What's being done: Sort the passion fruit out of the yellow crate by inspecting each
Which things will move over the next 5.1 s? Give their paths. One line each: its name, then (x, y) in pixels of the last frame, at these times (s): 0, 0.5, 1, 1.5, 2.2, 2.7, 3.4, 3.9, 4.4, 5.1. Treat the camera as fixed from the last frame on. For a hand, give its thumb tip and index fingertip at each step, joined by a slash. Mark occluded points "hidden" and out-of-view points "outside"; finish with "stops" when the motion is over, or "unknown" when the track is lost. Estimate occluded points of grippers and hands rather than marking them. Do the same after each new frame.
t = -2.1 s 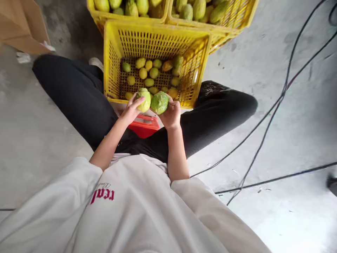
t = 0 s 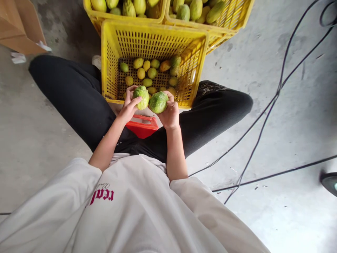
pale yellow-green passion fruit: (141, 97) (142, 100) (139, 100) (139, 96) (140, 108) (138, 113) outside outside outside hidden
green wrinkled passion fruit: (158, 103) (158, 104) (158, 103) (157, 102) (156, 107) outside outside outside hidden hidden
left hand: (141, 93)/(138, 88) (142, 96)/(139, 91) (135, 92)/(137, 91) (138, 93)/(138, 86) (143, 112)/(138, 107) (142, 117)/(135, 110) outside (137, 111)/(139, 102) (133, 108)/(137, 104) (136, 109)/(136, 103)
right hand: (166, 97)/(164, 93) (161, 100)/(160, 95) (164, 97)/(161, 96) (161, 99)/(159, 96) (160, 100)/(159, 100) (154, 41)/(143, 38) (153, 99)/(149, 97) (151, 109)/(149, 104) (157, 107)/(153, 107) (155, 109)/(154, 108)

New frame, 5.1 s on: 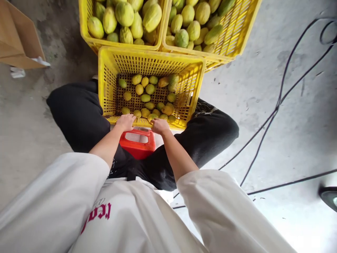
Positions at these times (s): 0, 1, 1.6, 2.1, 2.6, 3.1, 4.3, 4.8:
dull green oval passion fruit: (145, 98) (145, 98) (145, 98) (145, 98) (145, 98) (145, 98) (154, 100) (163, 107)
left hand: (133, 126)/(134, 120) (134, 126)/(133, 122) (134, 127)/(132, 122) (133, 126)/(133, 122) (134, 127)/(133, 122) (134, 129)/(134, 122) (137, 98)/(136, 93) (138, 85)/(140, 89)
right hand: (152, 126)/(151, 124) (153, 127)/(153, 125) (153, 127)/(153, 125) (153, 127)/(153, 125) (151, 129)/(152, 125) (149, 131)/(151, 125) (150, 99)/(150, 95) (156, 107)/(155, 94)

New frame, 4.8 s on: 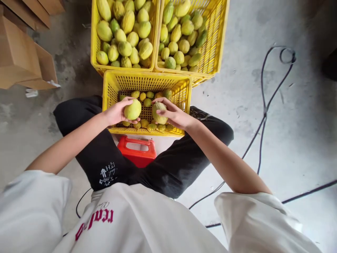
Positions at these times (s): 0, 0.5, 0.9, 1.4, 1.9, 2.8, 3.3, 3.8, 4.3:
round yellow-green passion fruit: (133, 109) (138, 109) (138, 113) stops
dull green oval passion fruit: (160, 112) (158, 114) (156, 117) (154, 121) (153, 120) (154, 117) (155, 118) (153, 119) (154, 116)
left hand: (137, 97)/(140, 100) (142, 99)/(142, 101) (145, 105)/(142, 105) (142, 105)/(139, 108) (141, 105)/(139, 107) (142, 104)/(140, 107) (145, 110)/(139, 106) (142, 108)/(141, 107) (142, 105)/(140, 107)
right hand: (154, 113)/(152, 103) (153, 107)/(156, 106) (148, 113)/(153, 110) (146, 118)/(149, 116) (146, 113)/(149, 112) (147, 110)/(150, 111) (148, 113)/(151, 111) (147, 112)/(150, 112) (145, 110)/(152, 109)

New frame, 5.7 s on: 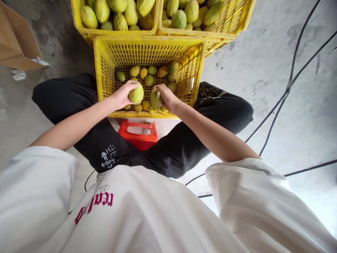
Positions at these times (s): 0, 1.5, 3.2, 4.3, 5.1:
round yellow-green passion fruit: (136, 93) (135, 100) (134, 94) stops
left hand: (141, 84)/(140, 84) (143, 87)/(139, 93) (135, 80)/(136, 86) (134, 79)/(139, 86) (141, 79)/(140, 87)

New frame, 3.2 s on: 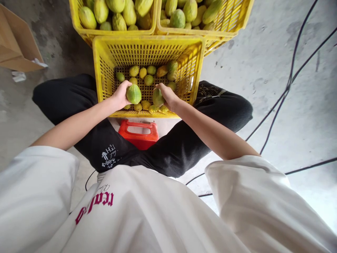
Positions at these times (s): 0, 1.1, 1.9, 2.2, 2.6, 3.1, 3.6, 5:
dull green oval passion fruit: (158, 97) (155, 98) (157, 96) (157, 96) (157, 94) (158, 93) (159, 92) (157, 89)
left hand: (134, 80)/(135, 86) (134, 79)/(138, 86) (140, 79)/(140, 87) (135, 82)/(138, 86) (143, 87)/(141, 88) (139, 82)/(142, 87) (142, 81)/(137, 83) (134, 77)/(139, 81)

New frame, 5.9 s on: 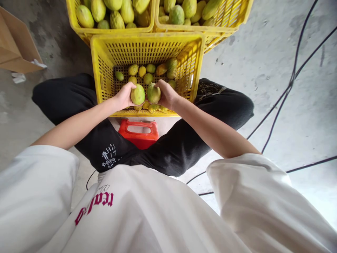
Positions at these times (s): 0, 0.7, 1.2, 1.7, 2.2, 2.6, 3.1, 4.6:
round yellow-green passion fruit: (137, 94) (135, 93) (138, 93) (134, 91) (134, 90) (134, 89) (135, 89) (135, 87)
dull green oval passion fruit: (154, 93) (154, 92) (156, 92) (158, 87) (158, 87) (157, 86) (156, 89) (153, 89)
left hand: (140, 81)/(142, 88) (143, 84)/(140, 86) (140, 83)/(141, 87) (140, 80)/(138, 84) (142, 82)/(139, 84) (138, 78)/(138, 84) (143, 80)/(140, 82) (131, 77)/(138, 80)
right hand: (147, 78)/(149, 86) (149, 78)/(150, 84) (146, 82)/(153, 84) (156, 74)/(157, 79) (150, 79)/(157, 79) (156, 70)/(156, 79) (149, 81)/(153, 80) (147, 77)/(150, 81)

